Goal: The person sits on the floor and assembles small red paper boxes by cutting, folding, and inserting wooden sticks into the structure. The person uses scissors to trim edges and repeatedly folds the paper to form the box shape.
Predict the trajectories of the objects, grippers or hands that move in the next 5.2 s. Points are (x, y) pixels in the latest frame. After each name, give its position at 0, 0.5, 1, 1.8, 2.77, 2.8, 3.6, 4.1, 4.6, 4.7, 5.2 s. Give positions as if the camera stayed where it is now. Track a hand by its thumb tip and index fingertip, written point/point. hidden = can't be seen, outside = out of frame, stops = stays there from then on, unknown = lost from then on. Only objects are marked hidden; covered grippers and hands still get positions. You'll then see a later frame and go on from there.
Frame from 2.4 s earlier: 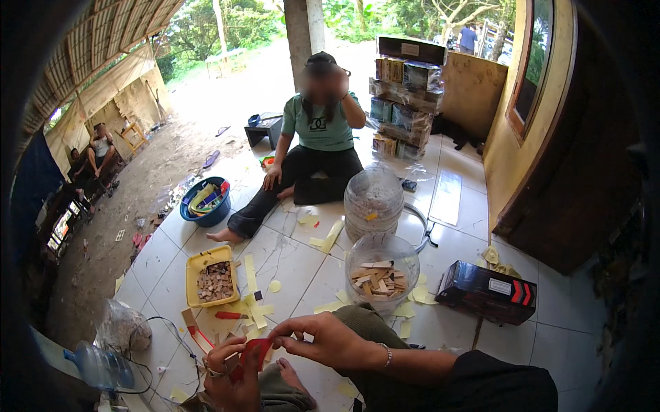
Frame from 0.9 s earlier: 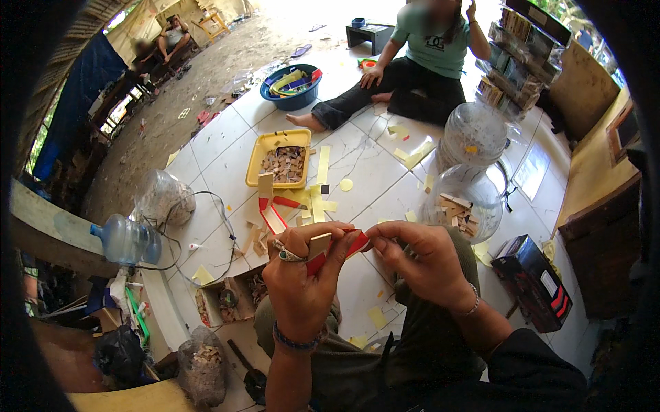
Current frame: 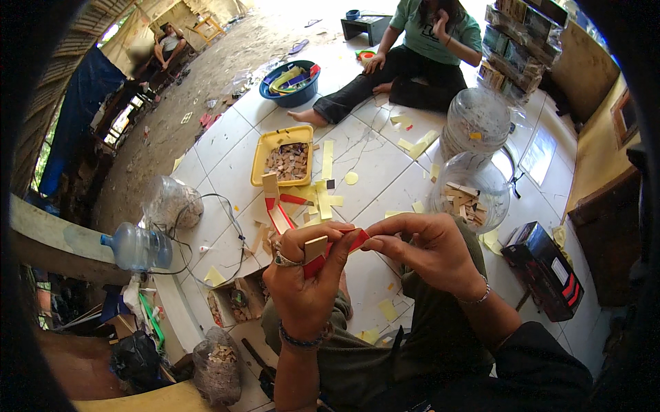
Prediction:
red-covered wooden frame lettered BISMILLAH: (289, 233) (284, 221) (288, 219) (315, 247) (328, 231) (327, 233) (381, 239) (349, 257) (369, 180) (365, 191) (295, 185)
red sticker piece: (356, 241) (352, 240) (359, 234) (353, 219) (322, 191) (319, 192) (389, 184) (383, 159) (425, 130) (425, 134) (408, 193)
yellow sticker backing paper: hidden hidden hidden hidden (413, 170) (420, 165) (418, 180) (417, 190) stops
left hand: (352, 238)/(332, 229) (344, 233)/(326, 230) (349, 234)/(333, 229) (354, 228)/(334, 220) (299, 217)/(284, 214) (294, 217)/(280, 215) (348, 208)/(350, 210) (243, 203)/(286, 209) (307, 218)/(381, 178) (381, 225)/(382, 184) (307, 210)/(307, 180)
right hand: (377, 245)/(366, 234) (381, 236)/(369, 225) (380, 235)/(373, 221) (379, 232)/(369, 222) (446, 181)/(445, 176) (448, 181)/(450, 177) (416, 197)/(419, 185) (416, 204)/(398, 166) (447, 170)/(425, 148) (441, 172)/(424, 149) (423, 194)/(420, 184)

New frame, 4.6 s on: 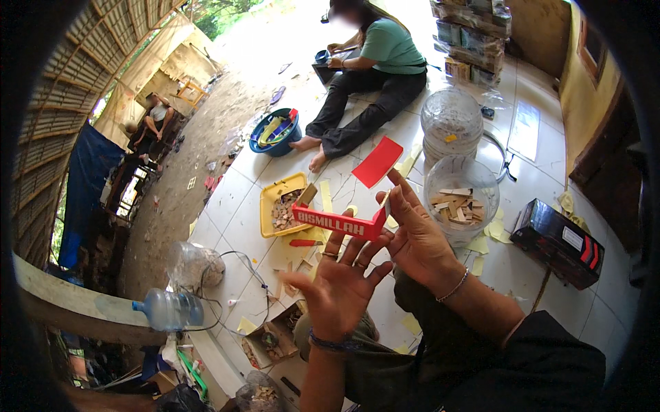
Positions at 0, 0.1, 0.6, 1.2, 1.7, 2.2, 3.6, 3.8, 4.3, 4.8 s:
red-covered wooden frame lettered BISMILLAH: (335, 221) (335, 230) (280, 238) (315, 230) (318, 231) (322, 232) (315, 236) stops
red sticker piece: (377, 162) (378, 166) (371, 223) (361, 263) (364, 263) (365, 262) (351, 260) stops
left hand: (287, 264)/(346, 217) (346, 257)/(350, 220) (291, 256)/(290, 232) (313, 252)/(323, 227) (347, 263)/(326, 227) (358, 267)/(332, 228) (324, 250)/(323, 230) (325, 251)/(323, 232) stops
right hand: (402, 193)/(386, 176) (396, 197)/(386, 177) (382, 222)/(382, 212) (362, 257)/(370, 255) (361, 256)/(369, 254) (363, 256)/(371, 253) (362, 262)/(358, 246) (363, 264)/(356, 246) stops

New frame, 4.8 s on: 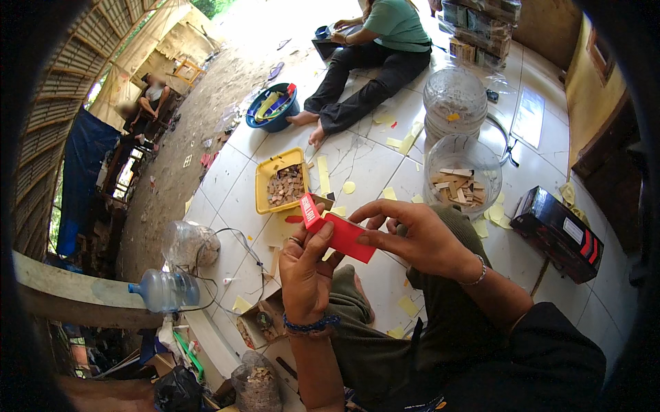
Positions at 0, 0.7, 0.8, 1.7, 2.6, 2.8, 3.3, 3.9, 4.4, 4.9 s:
red-covered wooden frame lettered BISMILLAH: (311, 213) (319, 212) (319, 210) (329, 194) (368, 307) (366, 308) (358, 298) (383, 269) (384, 271) (371, 302)
red sticker piece: (350, 238) (352, 240) (352, 239) (356, 227) (375, 229) (366, 227) (346, 230) (384, 186) (390, 198) (385, 215)
black-handled scissors: hidden hidden hidden hidden hidden hidden (459, 317) (458, 315) (473, 288) (497, 232)
left hand: (324, 229)/(319, 207) (326, 229)/(328, 207) (320, 225)/(326, 206) (348, 222)/(339, 215) (383, 260)/(373, 228) (374, 252)/(366, 231) (361, 243)/(353, 227) (392, 208)/(394, 196) (396, 217)/(400, 200) (382, 237)/(392, 225)
right hand: (366, 240)/(355, 221) (364, 241)/(363, 232) (365, 241)/(361, 235) (362, 234)/(359, 217) (401, 237)/(390, 233) (439, 209)/(451, 200) (490, 315)/(495, 317) (460, 325)/(468, 312) (479, 322)/(485, 322) (494, 241)/(490, 237)

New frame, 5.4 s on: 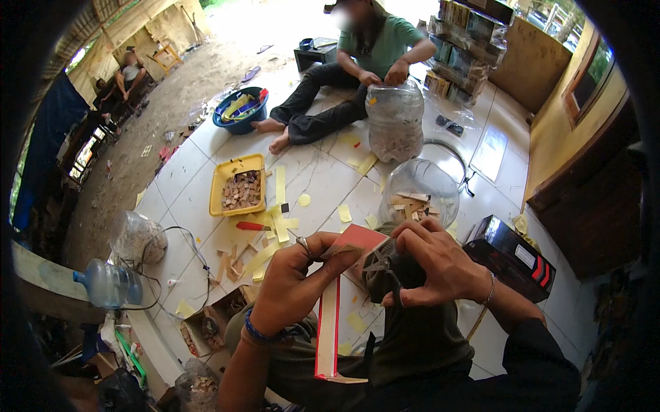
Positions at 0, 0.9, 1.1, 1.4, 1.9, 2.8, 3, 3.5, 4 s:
red-covered wooden frame lettered BISMILLAH: (328, 321) (321, 323) (317, 325) (317, 328) (328, 327) (373, 228) (374, 221) (310, 227) (372, 228)
red sticker piece: (360, 244) (368, 248) (368, 250) (370, 255) (370, 252) (297, 208) (328, 231) (334, 246) (341, 261)
black-handled scissors: (384, 266) (386, 267) (387, 267) (391, 269) (393, 269) (374, 179) (383, 170) (387, 237) (406, 275)
left hand: (351, 260)/(354, 247) (354, 262)/(361, 252) (355, 265)/(363, 256) (357, 269)/(364, 259) (358, 269)/(365, 253) (302, 215)/(294, 196) (328, 230)/(320, 207) (305, 232)/(306, 213) (343, 238)/(345, 226)
right hand: (394, 298)/(405, 252) (399, 294)/(406, 253) (402, 292)/(406, 255) (411, 292)/(416, 258) (413, 287)/(413, 252) (369, 187)/(343, 203) (383, 177)/(354, 192) (397, 264)/(400, 241) (416, 295)/(417, 269)

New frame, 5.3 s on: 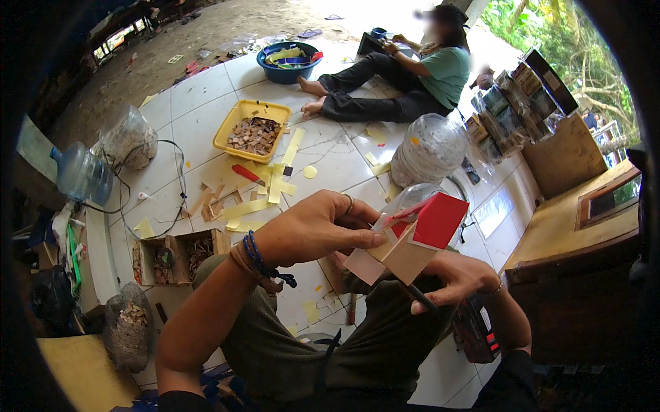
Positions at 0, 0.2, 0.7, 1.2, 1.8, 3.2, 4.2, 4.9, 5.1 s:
red-covered wooden frame lettered BISMILLAH: (418, 229) (416, 230) (421, 229) (373, 192) (342, 195) (406, 238) (402, 252) (365, 178) (393, 225)
red sticker piece: (365, 264) (364, 263) (365, 260) (380, 246) (399, 228) (382, 251) (380, 236) (371, 238) (369, 246)
black-handled scissors: (418, 296) (418, 296) (419, 293) (415, 261) (427, 189) (438, 198) (431, 204) (418, 204) (425, 197)
left hand: (378, 242)/(381, 225) (375, 243)/(379, 224) (376, 239)/(380, 224) (370, 203)/(368, 188) (397, 214)/(396, 202) (388, 216)/(388, 197) (389, 219)/(391, 184) (380, 212)/(372, 191) (382, 222)/(377, 197)
right hand: (415, 311)/(418, 291) (414, 309)/(417, 292) (412, 302)/(415, 289) (409, 275)/(410, 249) (415, 197)/(404, 182) (414, 212)/(420, 196) (404, 209)/(414, 192) (393, 217)/(407, 192) (404, 208)/(410, 189)

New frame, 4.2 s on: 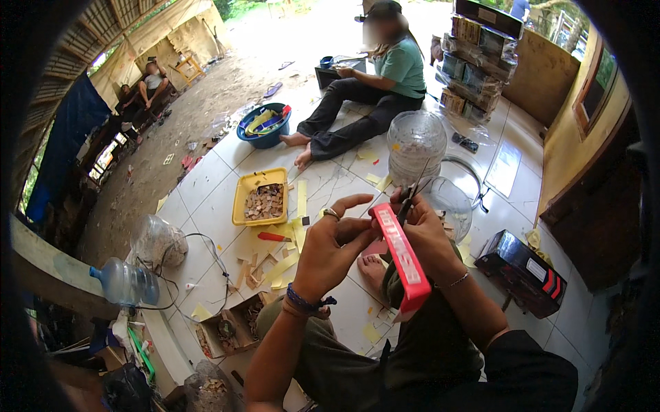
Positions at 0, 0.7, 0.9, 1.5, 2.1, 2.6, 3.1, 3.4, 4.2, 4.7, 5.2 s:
red-covered wooden frame lettered BISMILLAH: (399, 252) (343, 208) (384, 234) (300, 215) (328, 219) (362, 199) (391, 197) (402, 206) (414, 233) (400, 244) (382, 247)
red sticker piece: (375, 247) (370, 251) (372, 258) (359, 229) (378, 235) (382, 243) (379, 243) (382, 238) hidden hidden hidden
black-handled scissors: (408, 202) (395, 209) (400, 199) (401, 202) (406, 218) (428, 227) (413, 267) (418, 268) (417, 258) (409, 214) (453, 256)
left hand: (374, 232)/(367, 203) (364, 230)/(358, 214) (371, 236)/(365, 217) (352, 214)/(338, 187) (364, 223)/(359, 202) (374, 222)/(369, 207) (373, 228)/(360, 205) (382, 231)/(372, 208) (369, 231)/(375, 205) (379, 257)/(373, 211) (377, 228)/(369, 202)
right hand: (385, 218)/(392, 198) (377, 228)/(383, 202) (383, 217)/(387, 198) (383, 216)/(391, 200) (389, 239)/(398, 205) (390, 248)/(411, 214) (397, 249)/(408, 231) (398, 254)/(408, 230) (404, 217)/(408, 202) (382, 243)/(395, 222) (441, 266)/(454, 262)

